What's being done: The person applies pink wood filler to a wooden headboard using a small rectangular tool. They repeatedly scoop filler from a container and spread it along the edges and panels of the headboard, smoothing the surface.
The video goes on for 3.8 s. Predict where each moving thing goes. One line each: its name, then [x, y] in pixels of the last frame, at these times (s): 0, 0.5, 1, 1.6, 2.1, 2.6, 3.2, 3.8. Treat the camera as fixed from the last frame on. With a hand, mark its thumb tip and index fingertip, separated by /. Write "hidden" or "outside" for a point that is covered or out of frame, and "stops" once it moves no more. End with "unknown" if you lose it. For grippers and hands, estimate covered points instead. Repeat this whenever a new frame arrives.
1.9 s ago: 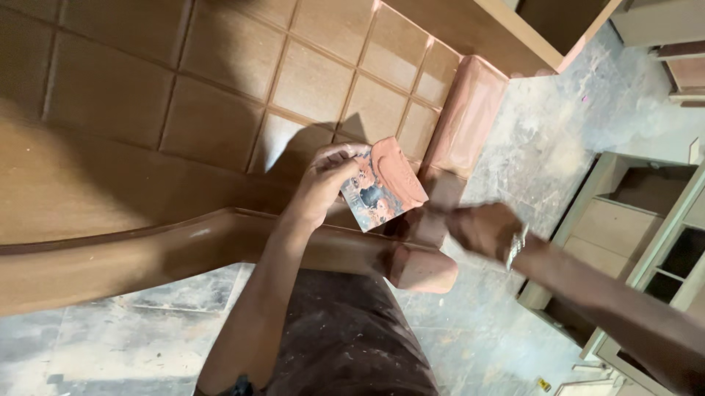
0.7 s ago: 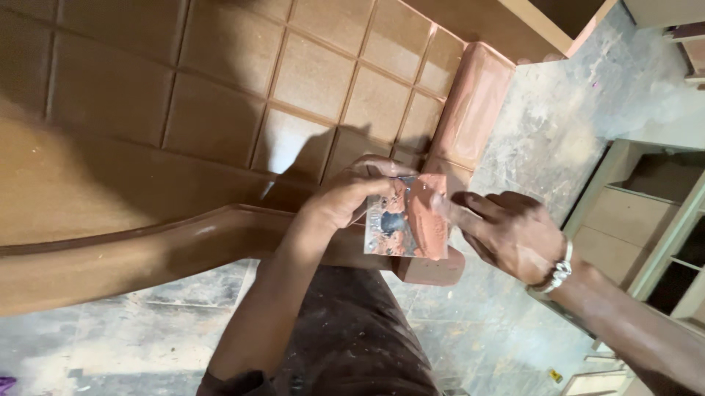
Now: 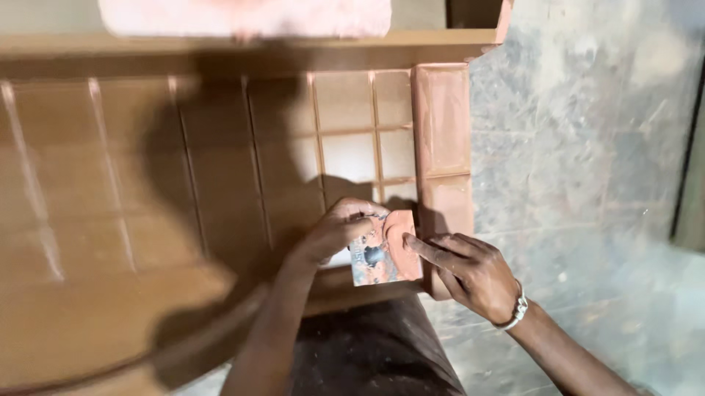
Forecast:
small rectangular scraper with pink filler: [386, 249] [350, 197] [337, 203] [336, 214] [323, 211] [325, 225] [332, 259] [332, 241]
left hand: [375, 225]/[388, 220] [330, 172]/[342, 164] [321, 179]/[335, 171] [329, 188]/[344, 187] [310, 186]/[325, 178] [316, 201]/[330, 194] [334, 233]/[345, 232] [320, 212]/[334, 206]
right hand: [445, 264]/[417, 239] [406, 168]/[435, 131] [389, 181]/[389, 143] [387, 240]/[371, 210] [378, 235]/[387, 206] [383, 220]/[402, 186] [375, 298]/[372, 260] [387, 265]/[409, 242]

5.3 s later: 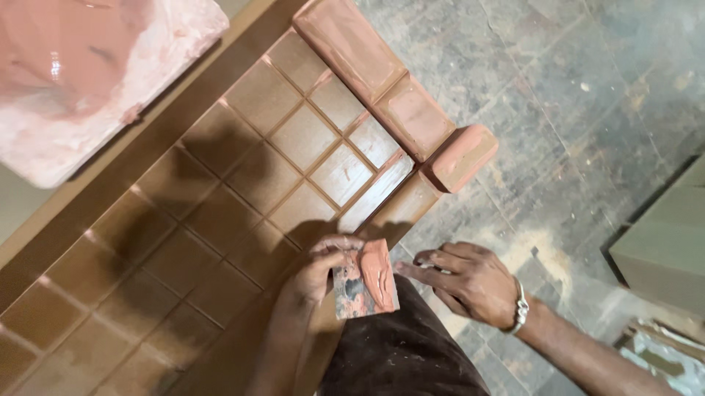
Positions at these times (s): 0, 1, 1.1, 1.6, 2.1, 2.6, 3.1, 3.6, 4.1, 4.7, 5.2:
small rectangular scraper with pink filler: [366, 279] outside outside outside outside outside outside outside outside outside outside
left hand: [344, 256]/[349, 243] [371, 388]/[382, 364] outside/[371, 374] outside/[273, 390] outside outside outside outside outside outside outside
right hand: [437, 283]/[397, 259] [459, 375]/[421, 372] outside outside outside outside outside unknown

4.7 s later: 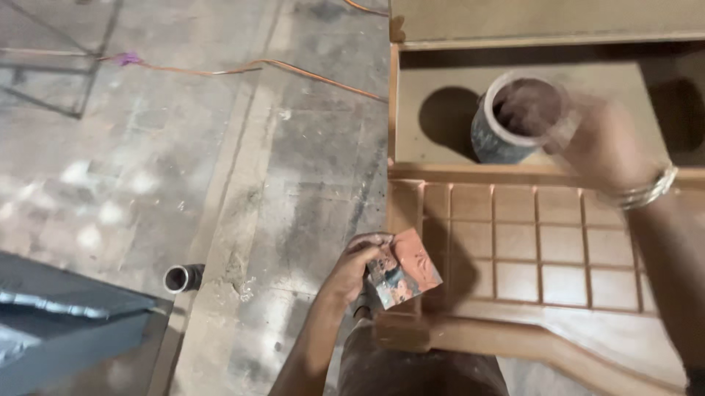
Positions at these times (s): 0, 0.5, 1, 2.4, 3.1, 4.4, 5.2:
small rectangular scraper with pink filler: [403, 270] [380, 304] [354, 327] outside outside outside outside
left hand: [379, 248]/[380, 240] [378, 274]/[389, 279] [344, 300]/[357, 294] [344, 386]/[358, 375] [337, 389]/[352, 381] [357, 382]/[367, 370] outside/[370, 386]
right hand: [534, 123]/[532, 102] [413, 317]/[394, 289] [404, 395]/[385, 376] [402, 354]/[419, 330] [401, 360]/[421, 337] [413, 359]/[420, 316] [436, 371]/[422, 325]

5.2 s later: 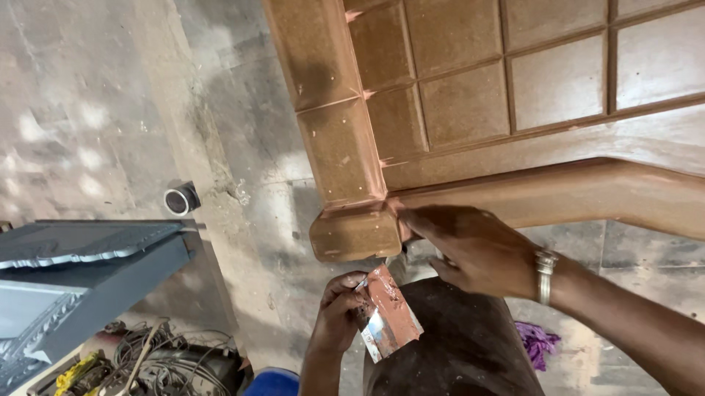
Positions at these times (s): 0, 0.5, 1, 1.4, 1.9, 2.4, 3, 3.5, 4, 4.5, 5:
small rectangular scraper with pink filler: [387, 314] [387, 317] [366, 318] [356, 326] [358, 327] outside [307, 333] [121, 293] [113, 266] [195, 270] [269, 262]
left hand: [357, 299]/[361, 281] [354, 298]/[362, 281] [339, 299]/[355, 284] [332, 306]/[347, 294] [337, 305]/[346, 288] [337, 364]/[358, 363] [279, 306]/[296, 296] [97, 260]/[125, 255] [101, 227]/[125, 223] [193, 235]/[209, 234] [261, 226]/[276, 226]
right hand: [430, 263]/[395, 206] [414, 255]/[383, 210] [391, 276]/[401, 228] [409, 250]/[412, 202] [386, 339]/[377, 298] outside outside [134, 311]/[59, 255] [76, 304]/[19, 252] [195, 315]/[168, 270] [248, 352]/[208, 305]

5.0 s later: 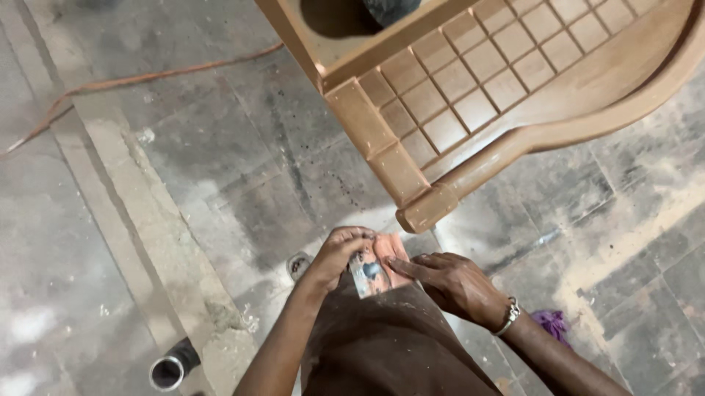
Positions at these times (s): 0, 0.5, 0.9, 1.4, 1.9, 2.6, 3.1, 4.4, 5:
small rectangular scraper with pink filler: [380, 266] [362, 271] [364, 281] [388, 298] [402, 306] [407, 300] [410, 292] [378, 247] [385, 230]
left hand: [367, 242]/[375, 240] [337, 261]/[342, 256] [341, 276]/[340, 269] [368, 305]/[366, 295] [384, 317]/[383, 306] [390, 311]/[387, 298] [389, 303]/[387, 293] [356, 237]/[361, 227] [368, 209]/[377, 208]
right hand: [422, 286]/[393, 258] [425, 231]/[408, 206] [424, 239]/[403, 216] [425, 228]/[400, 212] [427, 225]/[402, 225] [424, 218]/[399, 221] [437, 234]/[408, 237] [436, 219]/[441, 186] [434, 221]/[434, 192]

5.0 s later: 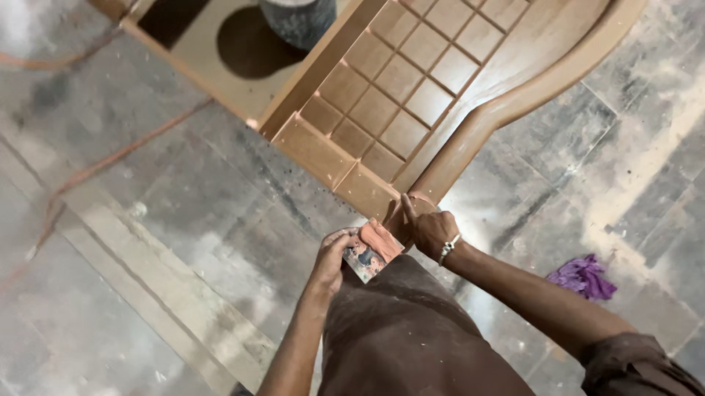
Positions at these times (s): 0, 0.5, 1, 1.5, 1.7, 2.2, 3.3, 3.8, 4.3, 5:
small rectangular scraper with pink filler: [371, 250] [364, 232] [360, 211] [352, 219] [345, 220] [353, 241] [367, 285] [370, 292] [359, 294] [349, 295]
left hand: [349, 235]/[358, 231] [348, 208]/[359, 209] [357, 182]/[369, 187] [349, 197]/[360, 201] [342, 194]/[351, 200] [355, 218]/[368, 218] [352, 281]/[361, 269] [356, 288]/[362, 275] [346, 292]/[353, 275] [337, 292]/[342, 277]
right hand: [420, 223]/[412, 193] [401, 234]/[410, 202] [415, 215]/[438, 194] [407, 226]/[436, 201] [411, 231]/[439, 213] [392, 263]/[405, 226] [407, 254]/[416, 208] [398, 238]/[402, 209] [397, 233]/[398, 215] [398, 239]/[399, 211]

